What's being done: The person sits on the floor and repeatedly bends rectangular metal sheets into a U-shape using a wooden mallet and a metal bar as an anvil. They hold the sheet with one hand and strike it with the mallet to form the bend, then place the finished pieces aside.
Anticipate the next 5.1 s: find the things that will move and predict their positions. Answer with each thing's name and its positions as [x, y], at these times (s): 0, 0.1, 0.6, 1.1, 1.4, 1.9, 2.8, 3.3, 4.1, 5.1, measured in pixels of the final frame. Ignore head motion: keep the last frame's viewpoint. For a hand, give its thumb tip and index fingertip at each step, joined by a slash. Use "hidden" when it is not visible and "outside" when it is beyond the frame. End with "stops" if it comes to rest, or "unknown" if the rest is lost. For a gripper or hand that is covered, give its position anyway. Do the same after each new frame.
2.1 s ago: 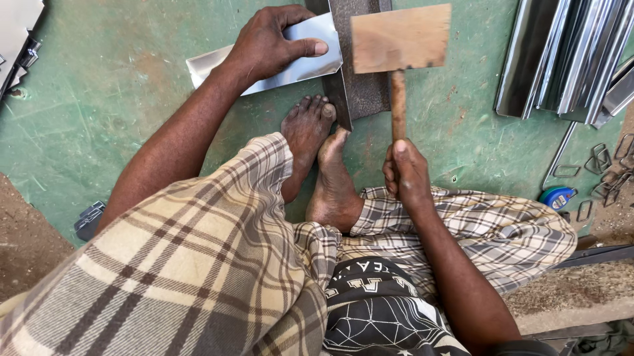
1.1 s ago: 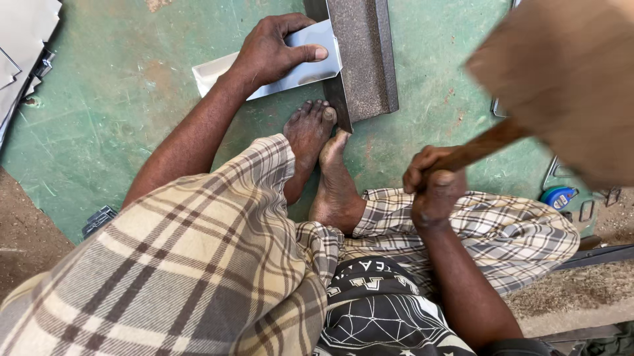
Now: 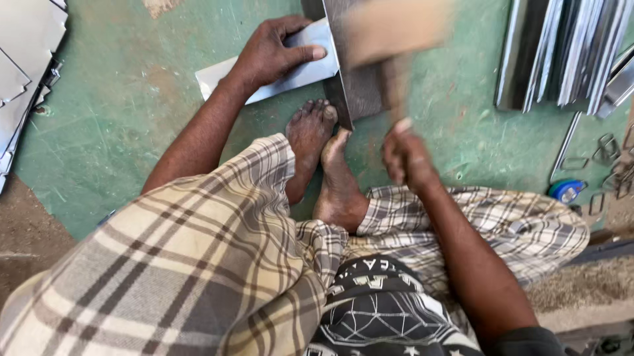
wooden mallet: [396, 38] [397, 42] [495, 82] [436, 55] [468, 56] [424, 62] [434, 70] stops
shiny rectangular metal sheet: [275, 71] [274, 73] [273, 80] [268, 83] [266, 89] [267, 87] [257, 98] [230, 66] [261, 94] [255, 95]
left hand: [321, 58]/[313, 32] [323, 61]/[314, 35] [320, 65]/[313, 40] [320, 74]/[305, 45] [318, 83]/[305, 55] [317, 79]/[303, 48] [290, 112]/[277, 90] [216, 68]/[223, 70] [256, 86]/[259, 70] [308, 80]/[302, 56]
right hand: [419, 119]/[398, 145] [409, 121]/[392, 149] [428, 155]/[412, 158] [430, 128]/[415, 152] [436, 145]/[409, 160] [407, 151]/[388, 168] [412, 142]/[422, 145] [385, 143]/[399, 122] [337, 72]/[336, 69] [400, 129]/[423, 122]

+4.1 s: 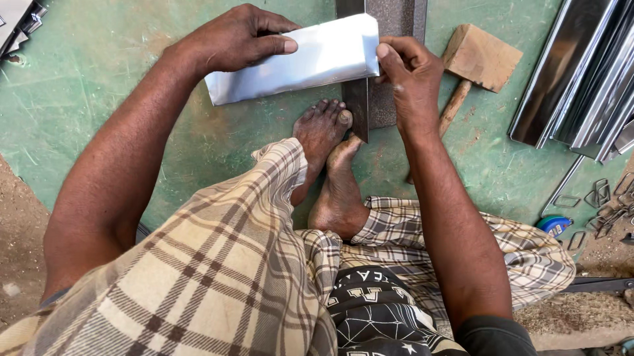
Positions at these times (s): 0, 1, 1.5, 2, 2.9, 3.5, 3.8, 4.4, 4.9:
wooden mallet: [480, 61] [480, 61] [508, 43] [480, 51] [577, 58] [460, 53] [423, 48] [463, 72] [478, 60]
shiny rectangular metal sheet: [295, 61] [288, 61] [290, 62] [291, 62] [291, 61] [293, 64] [293, 67] [292, 68] [332, 22]
left hand: [292, 51]/[295, 34] [348, 53]/[346, 26] [349, 51]/[347, 27] [351, 51]/[350, 28] [352, 52]/[352, 29] [355, 52]/[355, 30] [352, 57]/[350, 39] [242, 95]/[234, 59] [331, 16]/outside
right hand: [382, 50]/[380, 47] [429, 123]/[454, 120] [472, 159]/[442, 166] [442, 161]/[426, 168] [474, 148]/[435, 159] [434, 146]/[413, 165] [428, 149]/[418, 156] [443, 147]/[419, 167] [441, 152]/[417, 167]

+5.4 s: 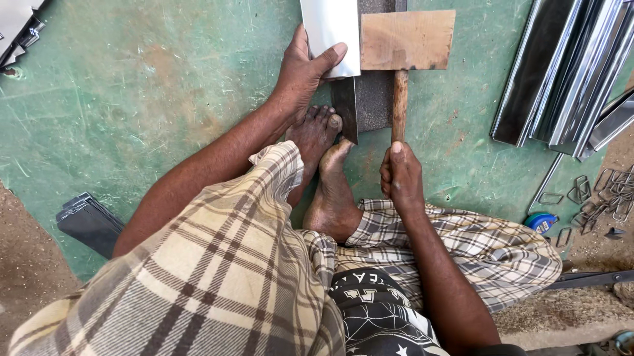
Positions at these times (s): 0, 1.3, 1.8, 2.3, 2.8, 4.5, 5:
wooden mallet: [406, 46] [401, 58] [478, 53] [407, 64] [433, 34] [511, 30] outside
shiny rectangular metal sheet: [331, 30] [327, 25] [326, 18] [328, 20] [330, 24] hidden [341, 40]
left hand: [339, 47]/[326, 25] [333, 43]/[325, 19] [332, 42]/[326, 20] [332, 45]/[329, 21] [339, 32]/[335, 7] unknown
right hand: [400, 144]/[389, 161] [418, 164]/[413, 161] [433, 150]/[407, 166] [410, 154]/[393, 174] [418, 129]/[415, 148] [468, 84]/[441, 88] [430, 77]/[422, 95]

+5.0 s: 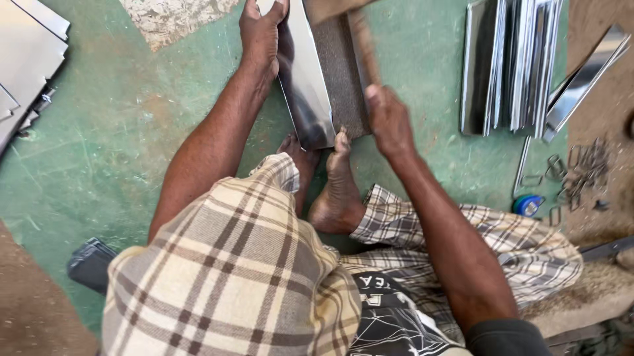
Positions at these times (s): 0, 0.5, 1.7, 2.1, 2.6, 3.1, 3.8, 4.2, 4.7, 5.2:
wooden mallet: [349, 15] [383, 81] outside outside outside [514, 67] [403, 69] [619, 200] [466, 79] [472, 60]
shiny rectangular metal sheet: [302, 71] [309, 67] [303, 67] [305, 61] [302, 69] [303, 67] [303, 61] [300, 49] [304, 53] [301, 54]
left hand: outside outside outside outside outside outside [326, 136]/[296, 69] [322, 109]/[290, 37] [321, 106]/[290, 37] [320, 110]/[288, 45]
right hand: [383, 90]/[381, 107] [389, 162]/[386, 173] [414, 107]/[393, 124] [388, 72]/[379, 101] [391, 80]/[374, 106] [432, 140]/[403, 152] [400, 143]/[383, 167] [534, 215]/[488, 187] [426, 157]/[400, 181] [432, 142]/[400, 157]

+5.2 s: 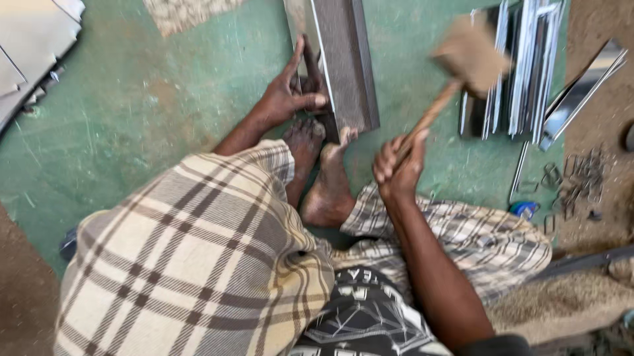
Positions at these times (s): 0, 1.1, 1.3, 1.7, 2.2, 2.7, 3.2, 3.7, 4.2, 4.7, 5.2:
wooden mallet: [470, 59] [386, 10] [391, 11] [381, 62] [398, 79] [602, 170] [386, 88] [374, 47] [365, 34] [367, 46] outside
shiny rectangular metal sheet: [307, 47] [306, 48] [307, 51] [304, 57] [305, 51] [309, 49] [308, 41] [309, 42] [310, 55] [311, 64] [309, 62]
left hand: [323, 102]/[295, 38] [323, 109]/[296, 41] [323, 113]/[297, 44] [316, 106]/[289, 74] [312, 88]/[314, 80] [315, 88]/[317, 80] [316, 85]/[318, 79] [323, 82]/[324, 75] [323, 92]/[322, 80] outside outside
right hand: [429, 137]/[398, 151] [384, 29]/[369, 57] [397, 23]/[373, 47] [392, 135]/[379, 161] [398, 162]/[384, 183] [461, 203]/[430, 190] [387, 177]/[388, 182] [395, 125]/[397, 143] [380, 121]/[384, 135] [375, 126]/[377, 145] [417, 75]/[391, 90]

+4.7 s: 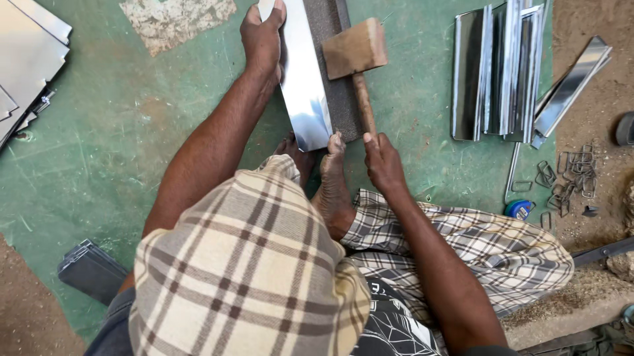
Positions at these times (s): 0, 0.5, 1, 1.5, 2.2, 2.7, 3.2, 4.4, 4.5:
wooden mallet: [355, 52] [447, 3] [395, 4] [430, 97] [422, 2] outside [362, 77] [473, 106] [381, 93]
shiny rectangular metal sheet: [300, 73] [298, 72] [299, 70] [299, 69] [301, 70] [301, 72] [301, 71] [301, 63] [301, 58]
left hand: outside outside outside outside outside/[283, 2] [277, 0]/outside [303, 70]/[261, 20] [317, 124]/[290, 64] [317, 125]/[289, 63]
right hand: [367, 132]/[371, 150] [404, 82]/[380, 97] [388, 116]/[378, 135] [405, 171]/[389, 187] [396, 106]/[374, 131] [364, 87]/[361, 110] [374, 156]/[372, 174] [413, 183]/[394, 191] [383, 176]/[375, 193]

